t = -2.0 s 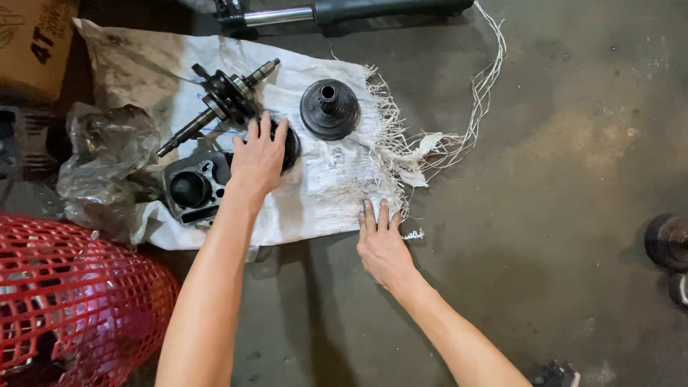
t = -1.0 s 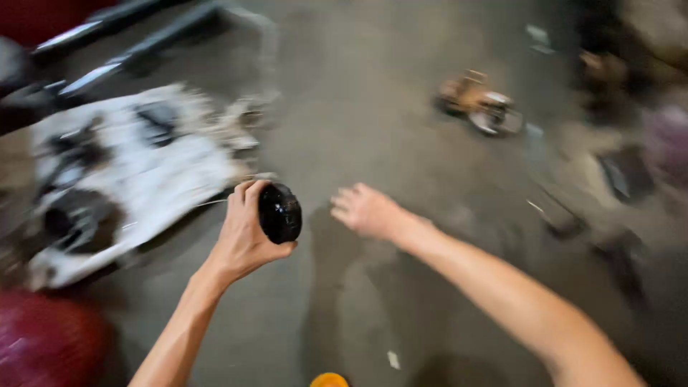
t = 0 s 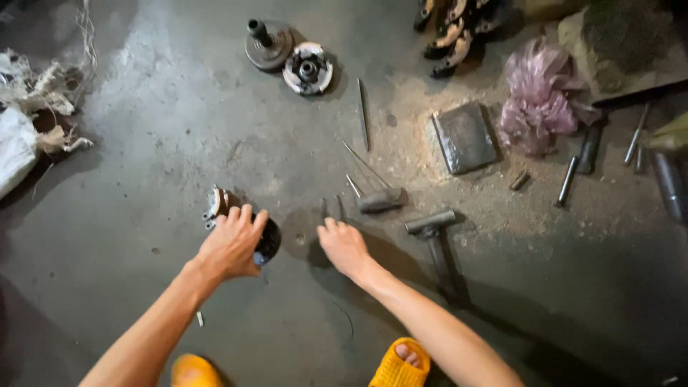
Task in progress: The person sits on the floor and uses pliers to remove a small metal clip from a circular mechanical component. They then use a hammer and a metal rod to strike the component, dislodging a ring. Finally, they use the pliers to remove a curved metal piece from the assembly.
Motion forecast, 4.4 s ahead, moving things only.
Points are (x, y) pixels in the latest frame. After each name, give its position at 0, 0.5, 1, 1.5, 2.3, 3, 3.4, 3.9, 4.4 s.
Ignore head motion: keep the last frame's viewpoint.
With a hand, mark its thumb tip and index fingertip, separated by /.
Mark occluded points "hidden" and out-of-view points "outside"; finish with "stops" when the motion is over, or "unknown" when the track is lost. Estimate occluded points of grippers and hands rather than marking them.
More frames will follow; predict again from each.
round clutch hub plate: (261, 240) (278, 222) (287, 202) (292, 203) (304, 188) (306, 202) (316, 210) (322, 213) (326, 220)
dark-handled prying tool: (376, 200) (368, 187) (369, 179) (353, 220) (343, 223) (340, 214) (333, 209) (332, 208) (338, 204)
left hand: (249, 270)/(260, 214) (274, 252)/(285, 201) (287, 221)/(267, 192) (313, 227)/(279, 183) (322, 218)/(292, 169) (325, 252)/(302, 221) (310, 215)/(297, 192) (317, 205)/(314, 195) (323, 205)/(321, 205)
right hand: (326, 233)/(327, 235) (380, 195)/(373, 182) (360, 197)/(352, 173) (347, 228)/(339, 211) (330, 226)/(332, 213) (328, 211)/(325, 202) (324, 205)/(321, 197) (326, 209)/(327, 201) (335, 209)/(332, 209)

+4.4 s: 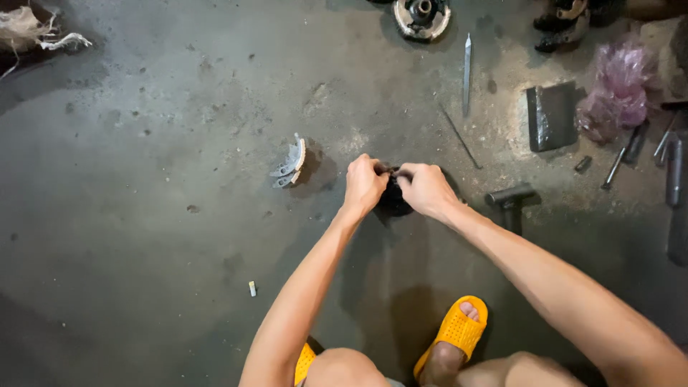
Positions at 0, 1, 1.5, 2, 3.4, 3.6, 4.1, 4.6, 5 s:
round clutch hub plate: (393, 191) (400, 186) (407, 187) (406, 182) (405, 174) (406, 172) (406, 183) (406, 183) (396, 180)
dark-handled prying tool: (404, 176) (449, 190) (432, 188) (440, 185) (400, 192) (402, 188) (433, 203) (447, 196) (440, 206)
small metal clip: (390, 171) (371, 143) stops
small metal clip: hidden hidden hidden hidden hidden (390, 188) (365, 160) (356, 137) (356, 137)
left hand: (388, 175)/(383, 175) (396, 206)/(420, 177) (406, 217)/(380, 191) (390, 205)/(378, 189) (388, 192)/(384, 192) (387, 188)/(383, 188) (364, 161)/(364, 159) (378, 187)/(368, 149) (394, 213)/(380, 155)
right hand: (403, 182)/(398, 181) (443, 195)/(443, 184) (422, 189)/(424, 178) (433, 181)/(434, 177) (401, 198)/(401, 197) (401, 189)/(398, 186) (428, 207)/(423, 203) (439, 200)/(434, 189) (434, 207)/(430, 195)

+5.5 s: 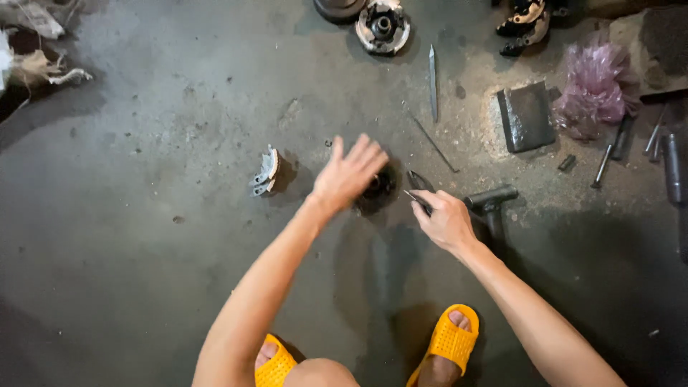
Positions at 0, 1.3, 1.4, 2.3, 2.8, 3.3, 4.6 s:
round clutch hub plate: (375, 181) (376, 170) (378, 172) (374, 167) (361, 159) (361, 159) (349, 172)
dark-handled prying tool: (421, 203) (393, 201) (392, 203) (390, 202) (437, 117) (429, 118) (429, 118)
metal hammer: (493, 214) (493, 214) (493, 214) (493, 214) (493, 214) (480, 199) (366, 184)
small metal clip: hidden hidden hidden (374, 190) (350, 159) (322, 123) (312, 118)
left hand: (365, 182)/(382, 152) (373, 203)/(365, 152) (373, 203)/(366, 153) (368, 196)/(367, 163) (363, 194)/(366, 189) (331, 151)/(323, 126) (365, 200)/(341, 143)
right hand: (416, 206)/(414, 196) (390, 204)/(388, 195) (395, 206)/(389, 195) (385, 197)/(384, 196) (398, 122)/(412, 93) (466, 217)/(490, 205) (370, 204)/(370, 177)

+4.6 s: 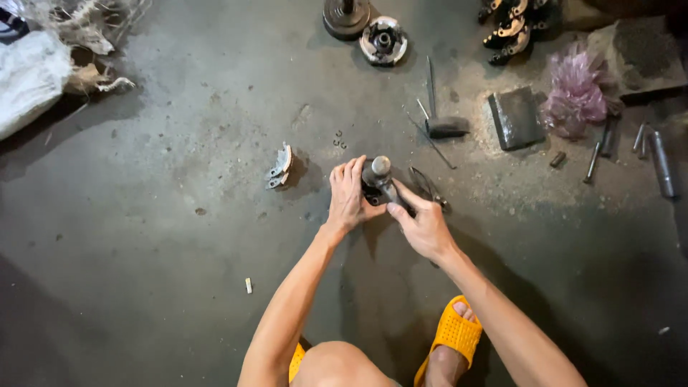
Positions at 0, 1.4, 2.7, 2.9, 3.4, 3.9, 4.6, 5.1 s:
round clutch hub plate: (372, 182) (372, 199) (365, 189) (362, 190) stops
metal hammer: (387, 183) (498, 231) (505, 233) stops
left hand: (386, 209)/(364, 155) (363, 178)/(330, 121) (371, 196)/(364, 186) (359, 195)/(362, 182) (363, 200)/(360, 192) (363, 199)/(362, 190) (362, 203)/(361, 194) (345, 192)/(343, 176)
right hand: (391, 206)/(391, 182) (487, 245)/(504, 229) (382, 215)/(379, 208) (375, 212)/(376, 196) (376, 213)/(374, 208) (375, 209)/(371, 209) (378, 215)/(375, 208) (369, 205)/(373, 191)

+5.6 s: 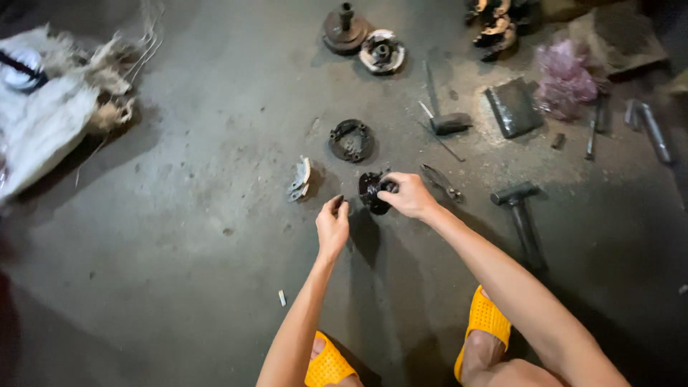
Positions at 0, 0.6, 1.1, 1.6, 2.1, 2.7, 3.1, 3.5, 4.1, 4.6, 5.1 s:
round clutch hub plate: (375, 192) (399, 194) (419, 143) (494, 141) (501, 154) (512, 164) (515, 157) (512, 107) (518, 107) (516, 111) (512, 112)
metal hammer: (520, 211) (520, 211) (520, 211) (520, 211) (520, 211) (520, 211) (520, 211) (520, 211) (613, 123) (593, 88) (582, 102)
short dark metal sleeve: (558, 141) (558, 141) (558, 141) (581, 166) (572, 176) (585, 157) (562, 148) hidden hidden hidden hidden
left hand: (346, 204)/(343, 198) (380, 197)/(375, 190) (410, 138)/(406, 135) (480, 145)/(472, 139) (485, 157)/(478, 151) (495, 160)/(493, 158) (494, 154)/(489, 154) (500, 111)/(491, 111) (507, 106)/(500, 112) (503, 111)/(494, 114) (501, 112)/(491, 115)
right hand: (381, 196)/(382, 185) (447, 180)/(447, 177) (540, 149)/(545, 154) (556, 170)/(565, 164) (557, 182)/(564, 183) (554, 167)/(558, 153) (535, 157)/(536, 141) (558, 171)/(568, 175) (603, 123)/(602, 136) (592, 92)/(594, 90) (582, 101)/(591, 86)

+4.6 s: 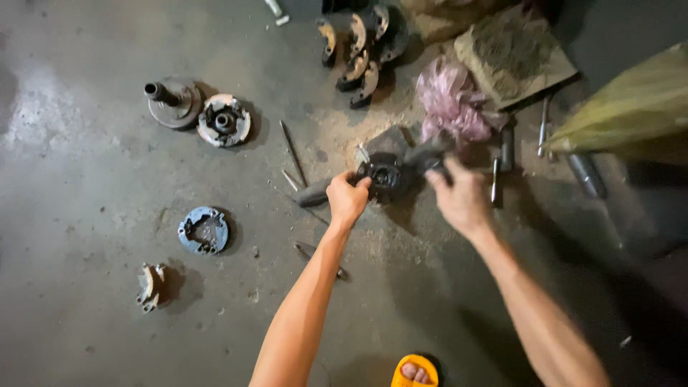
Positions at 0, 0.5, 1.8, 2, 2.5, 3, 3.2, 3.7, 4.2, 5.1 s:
round clutch hub plate: (383, 176) (380, 176) (377, 179) (374, 180) (380, 200) (361, 203) (359, 213) (354, 228) (369, 183) (377, 187)
metal hammer: (434, 161) (423, 181) (446, 248) (441, 264) (437, 269) (437, 269) (437, 269) (437, 269) (437, 269) (498, 172)
short dark metal sleeve: hidden hidden hidden hidden (407, 184) (397, 239) (394, 245) (388, 249) hidden hidden
left hand: (367, 181)/(361, 182) (367, 180)/(361, 181) (363, 185)/(360, 188) (358, 186)/(357, 192) (365, 206)/(364, 208) (346, 216)/(346, 219) (344, 222)/(343, 226) (322, 226)/(325, 234) (350, 188)/(341, 187) (365, 193)/(358, 191)
right hand: (424, 175)/(431, 169) (412, 192)/(418, 172) (447, 263)/(446, 237) (439, 268)/(440, 250) (390, 190)/(382, 176) (386, 240)/(386, 231) (380, 245)/(383, 239) (372, 252)/(372, 242) (427, 189)/(426, 165) (483, 170)/(469, 182)

